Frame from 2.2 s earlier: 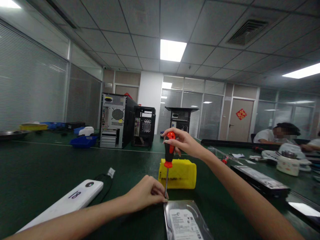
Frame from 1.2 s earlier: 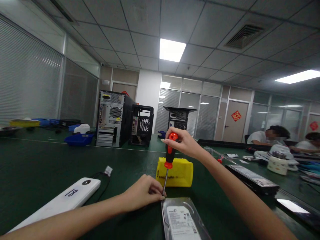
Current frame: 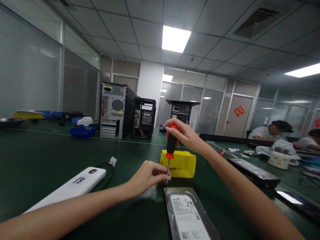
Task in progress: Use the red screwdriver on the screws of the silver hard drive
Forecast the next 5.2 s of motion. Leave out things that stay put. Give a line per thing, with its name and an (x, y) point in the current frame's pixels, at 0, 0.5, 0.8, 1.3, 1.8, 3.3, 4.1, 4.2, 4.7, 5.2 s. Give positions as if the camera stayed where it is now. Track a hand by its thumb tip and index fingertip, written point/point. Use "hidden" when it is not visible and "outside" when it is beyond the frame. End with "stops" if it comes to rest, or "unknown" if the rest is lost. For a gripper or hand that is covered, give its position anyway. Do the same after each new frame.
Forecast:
left hand: (171, 178)/(172, 181) (171, 177)/(173, 182) (171, 183)/(173, 185) (171, 184)/(174, 186) (171, 185)/(173, 188) (172, 182)/(174, 183) (171, 185)/(173, 185) stops
right hand: (168, 131)/(165, 129) (171, 132)/(165, 128) (169, 134)/(169, 131) (173, 128)/(163, 126) (169, 133)/(172, 131) (169, 130)/(171, 133) (169, 130)/(167, 130) (171, 128)/(166, 129) (169, 130)/(168, 130) (175, 126)/(167, 131)

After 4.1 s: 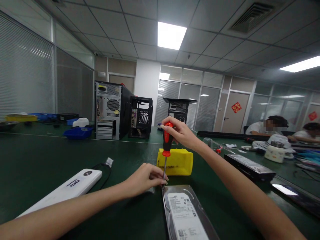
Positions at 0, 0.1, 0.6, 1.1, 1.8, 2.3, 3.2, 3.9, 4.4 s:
right hand: (163, 128)/(162, 128) (166, 126)/(161, 127) (163, 128)/(163, 129) (169, 124)/(161, 129) (168, 124)/(161, 128) (164, 128)/(162, 127) (166, 129)/(161, 127) (165, 130)/(161, 127) (163, 131)/(160, 127)

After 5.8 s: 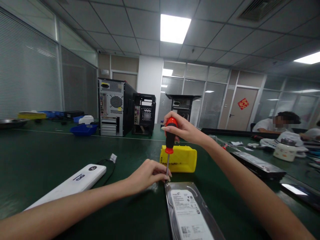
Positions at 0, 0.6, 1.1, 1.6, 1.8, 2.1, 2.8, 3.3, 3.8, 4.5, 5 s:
left hand: (170, 178)/(173, 180) (172, 178)/(172, 176) (171, 175)/(172, 176) (173, 175)/(169, 172) (172, 174)/(170, 174) stops
right hand: (164, 130)/(165, 125) (164, 129)/(165, 125) (168, 124)/(164, 124) (162, 126)/(168, 126) (164, 124)/(165, 125) (169, 120)/(162, 125) (169, 121)/(164, 125) (168, 121)/(163, 124) (168, 121)/(162, 124) (165, 125)/(165, 125) (170, 124)/(160, 120)

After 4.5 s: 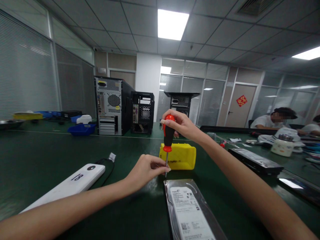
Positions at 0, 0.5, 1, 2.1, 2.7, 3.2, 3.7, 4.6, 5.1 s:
left hand: (170, 170)/(171, 171) (169, 169)/(171, 172) (171, 169)/(170, 166) (171, 169)/(170, 170) (171, 169)/(172, 174) (171, 170)/(174, 170) (170, 169)/(173, 166) (171, 171)/(174, 164) (171, 172)/(174, 168)
right hand: (163, 123)/(164, 123) (169, 121)/(158, 118) (162, 127)/(166, 124) (160, 123)/(167, 127) (166, 125)/(163, 125) (170, 123)/(163, 123) (165, 120)/(157, 124) (164, 120)/(163, 125) (165, 121)/(163, 123)

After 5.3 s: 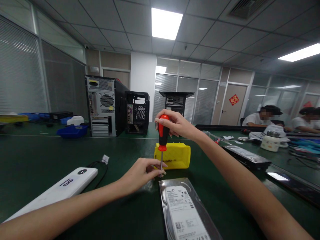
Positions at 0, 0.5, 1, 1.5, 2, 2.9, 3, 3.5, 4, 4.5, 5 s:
left hand: (165, 172)/(169, 168) (165, 176)/(167, 174) (162, 185)/(166, 175) (161, 184)/(165, 176) (160, 181)/(164, 176) (164, 178)/(165, 180) (164, 177)/(165, 181) (164, 177)/(167, 177) (164, 177)/(168, 174) (164, 180)/(168, 174) (164, 179)/(168, 177)
right hand: (157, 122)/(157, 123) (158, 122)/(161, 123) (158, 121)/(160, 123) (159, 121)/(162, 124) (163, 118)/(163, 121) (155, 123)/(161, 119) (156, 121)/(160, 119) (155, 127)/(159, 119) (158, 127)/(158, 123) (155, 127)/(152, 118) (158, 125)/(155, 117)

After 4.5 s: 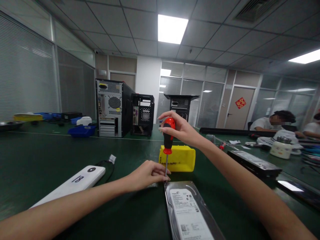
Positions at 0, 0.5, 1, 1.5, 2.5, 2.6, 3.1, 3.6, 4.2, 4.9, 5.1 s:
left hand: (170, 181)/(174, 176) (170, 180)/(174, 178) (170, 178)/(173, 177) stops
right hand: (163, 130)/(160, 120) (165, 127)/(163, 120) (164, 123)/(168, 119) (166, 123)/(167, 120) (164, 126)/(166, 120) (164, 126)/(166, 119) (163, 126)/(166, 118) (165, 125)/(166, 121) (166, 127)/(164, 117) (165, 126)/(168, 122) (164, 123)/(166, 123)

